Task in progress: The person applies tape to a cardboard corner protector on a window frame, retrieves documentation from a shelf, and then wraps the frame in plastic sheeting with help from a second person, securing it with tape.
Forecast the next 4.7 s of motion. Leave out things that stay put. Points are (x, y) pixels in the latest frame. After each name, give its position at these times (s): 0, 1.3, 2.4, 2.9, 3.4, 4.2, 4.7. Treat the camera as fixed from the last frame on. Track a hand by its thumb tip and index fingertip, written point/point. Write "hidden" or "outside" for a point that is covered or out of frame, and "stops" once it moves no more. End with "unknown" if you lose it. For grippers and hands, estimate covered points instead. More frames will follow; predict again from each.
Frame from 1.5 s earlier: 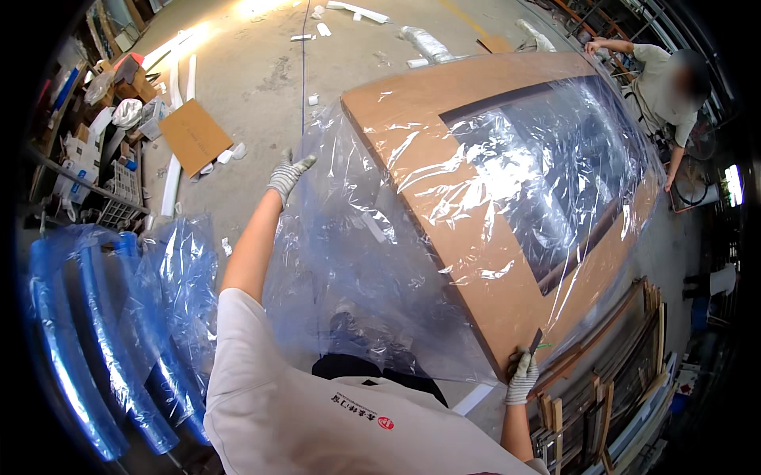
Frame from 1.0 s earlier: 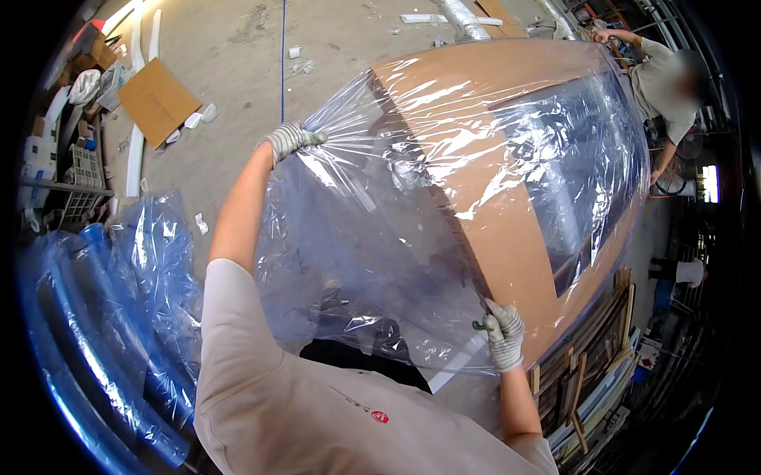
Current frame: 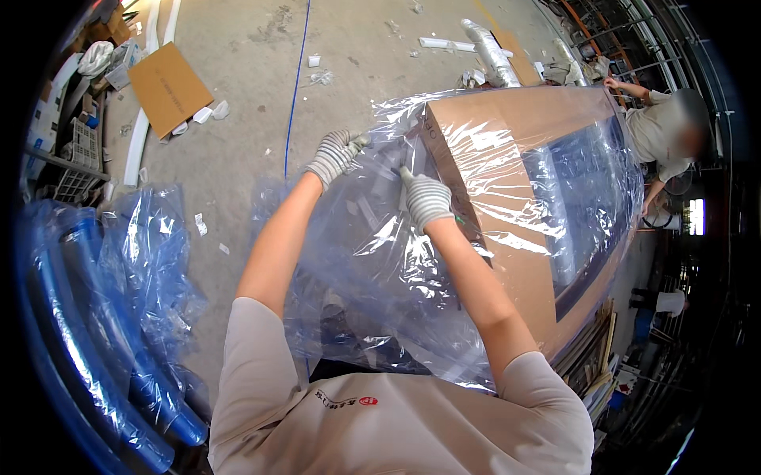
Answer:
thin metal knife with green cord: (403, 172) (415, 218) (435, 275) (457, 327) (435, 285) (468, 345) (473, 380)
bluish plastic sheet offcut: (333, 255) (344, 250) (341, 271) (342, 281) (340, 292) (363, 308) (367, 319)
large clear plastic wrapping sheet: (535, 208) (523, 225) (536, 232) (531, 250) (529, 261) (521, 277) (512, 288)
left hand: (366, 138)/(363, 145) (419, 247)/(416, 241) (417, 276)/(416, 274) (415, 295)/(408, 269) (431, 299)/(427, 302) (440, 347)/(434, 331) (435, 358)/(428, 345)
right hand: (417, 184)/(404, 163) (428, 250)/(422, 221) (444, 293)/(438, 270) (470, 352)/(464, 331) (445, 305)/(441, 284) (474, 364)/(473, 345) (477, 388)/(474, 375)

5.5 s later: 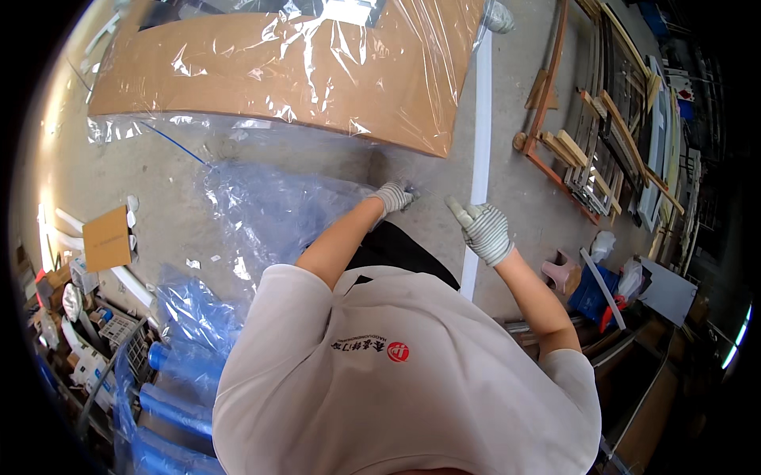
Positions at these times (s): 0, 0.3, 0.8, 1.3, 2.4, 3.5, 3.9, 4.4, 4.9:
thin metal knife with green cord: (449, 201) (430, 183) (460, 160) hidden hidden hidden hidden hidden hidden
bluish plastic sheet offcut: (279, 208) (310, 217) (303, 211) (406, 194) (370, 416) (569, 276) (588, 334) (548, 273) (548, 273)
left hand: (418, 196)/(412, 186) (396, 220)/(389, 231) (280, 224)/(283, 238) (318, 211)/(324, 224) (398, 267)/(415, 263) (520, 295)/(523, 279) (557, 291)/(558, 279) (530, 293)/(524, 276) (387, 213)/(383, 207)
right hand: (467, 221)/(449, 199) (434, 197)/(431, 192) (471, 163)/(466, 166) (420, 31)/(414, 27) (465, 142)/(472, 127) (553, 325)/(552, 327) (562, 367)/(557, 374) (500, 271)/(500, 262) (451, 160)/(444, 149)

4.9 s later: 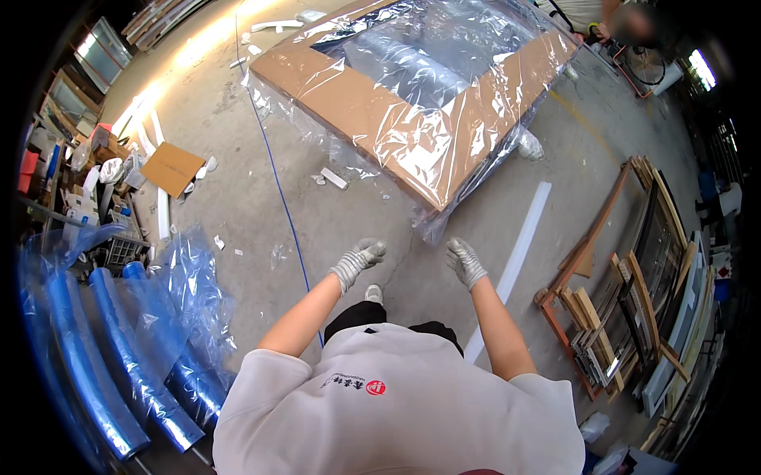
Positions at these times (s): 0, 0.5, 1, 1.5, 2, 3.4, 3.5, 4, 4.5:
large clear plastic wrapping sheet: (416, 89) (410, 88) (401, 102) (379, 92) (421, 93) (386, 91) (388, 92) (386, 95) (405, 97)
black tape dispenser: hidden hidden hidden hidden hidden (367, 157) (334, 179) (343, 205) (365, 237)
left hand: (383, 244)/(384, 246) (348, 163)/(343, 181) (358, 181)/(361, 182) (353, 174)/(353, 180) (332, 152)/(332, 154) (351, 157)/(357, 168) (350, 153)/(344, 155) (343, 147)/(351, 158) (364, 174)/(369, 181)
right hand: (453, 243)/(455, 242) (441, 247)/(439, 255) (487, 233)/(493, 227) (356, 164)/(353, 141) (499, 200)/(503, 200) (360, 164)/(366, 173) (334, 182)/(334, 189) (341, 200)/(344, 208) (365, 231)/(360, 237)

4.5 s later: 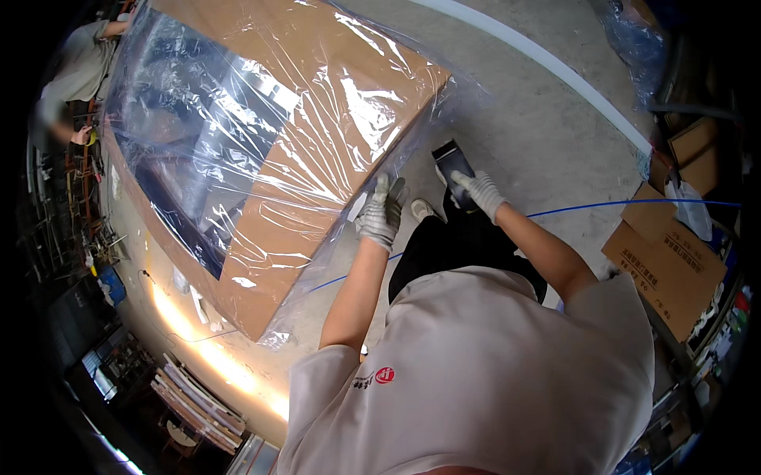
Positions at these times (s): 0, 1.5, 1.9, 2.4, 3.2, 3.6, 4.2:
large clear plastic wrapping sheet: (262, 142) (270, 180) (254, 209) (244, 240) (221, 266) (228, 242) (216, 263)
black tape dispenser: (457, 173) (440, 234) (332, 294) (348, 236) (342, 303) (318, 297) (339, 306)
left hand: (381, 181)/(385, 172) (299, 289)/(302, 285) (291, 286)/(298, 291) (303, 317)/(304, 293) (273, 330)/(275, 331) (286, 317)/(283, 313) (262, 331)/(269, 320)
right hand: (449, 175)/(452, 180) (433, 236)/(448, 239) (331, 298)/(342, 294) (329, 228)/(333, 220) (334, 307)/(344, 293) (311, 298)/(324, 293) (331, 314)/(344, 292)

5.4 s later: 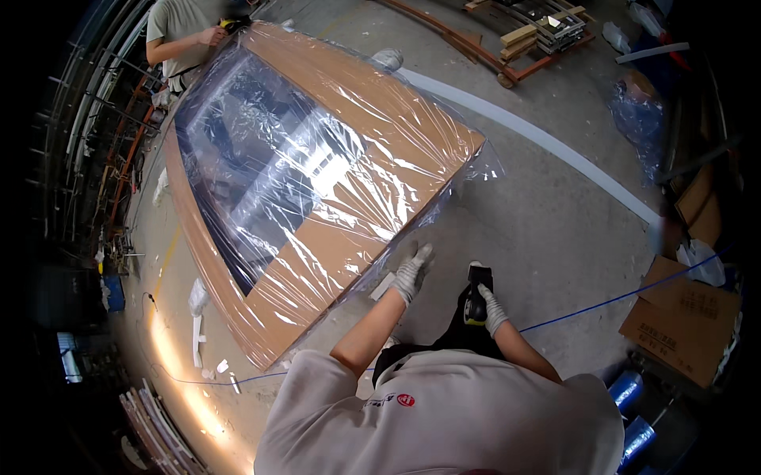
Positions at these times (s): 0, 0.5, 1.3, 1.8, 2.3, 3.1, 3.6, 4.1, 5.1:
large clear plastic wrapping sheet: (303, 178) (311, 166) (320, 184) (329, 200) (282, 165) stops
black tape dispenser: (478, 296) (549, 254) (528, 146) (504, 214) (467, 265) (336, 358) (335, 343) (474, 217) (501, 130)
left hand: (427, 250)/(422, 244) (472, 185)/(460, 186) (477, 174)/(474, 171) (458, 205)/(458, 196) (420, 280)/(433, 285) (281, 364)/(280, 362) (277, 362)/(277, 353) (374, 255)/(393, 253) (468, 120)/(454, 136)
right hand: (480, 284)/(475, 288) (553, 241)/(544, 253) (538, 147)/(528, 162) (495, 209)/(500, 214) (464, 264)/(474, 263) (354, 369)/(350, 342) (353, 353)/(351, 333) (506, 222)/(503, 203) (500, 120)/(500, 136)

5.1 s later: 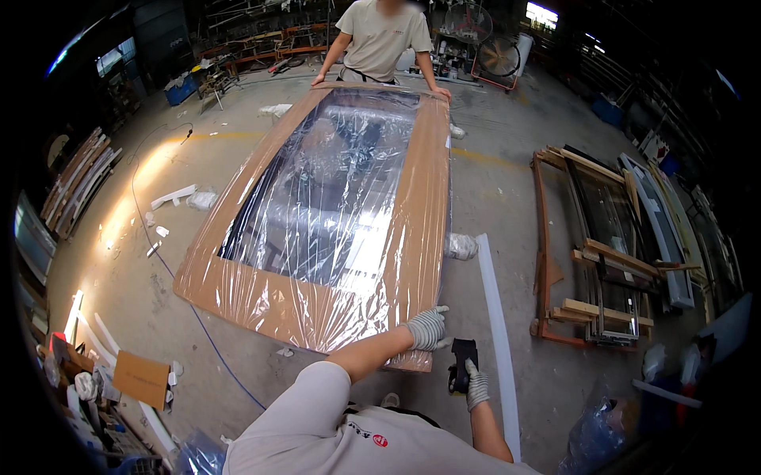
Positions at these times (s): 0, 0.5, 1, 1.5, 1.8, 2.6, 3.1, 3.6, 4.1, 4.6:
black tape dispenser: (461, 366) (476, 367) (473, 356) (425, 359) (366, 359) (233, 262) (203, 244) (365, 310) hidden hidden
left hand: (447, 340)/(429, 337) (398, 405)/(405, 397) (252, 327)/(261, 335) (378, 350)/(399, 367) (351, 348)/(355, 343) (187, 245)/(189, 251) (246, 321)/(250, 327) (300, 333)/(303, 339) (333, 349)/(335, 355) (301, 351)/(306, 356)
right hand: (468, 360)/(457, 367) (490, 362)/(472, 365) (488, 348)/(476, 351) (439, 361)/(427, 360) (372, 370)/(378, 367) (228, 261)/(242, 267) (204, 236)/(212, 247) (370, 315)/(389, 320) (441, 361)/(442, 357) (457, 347)/(461, 343)

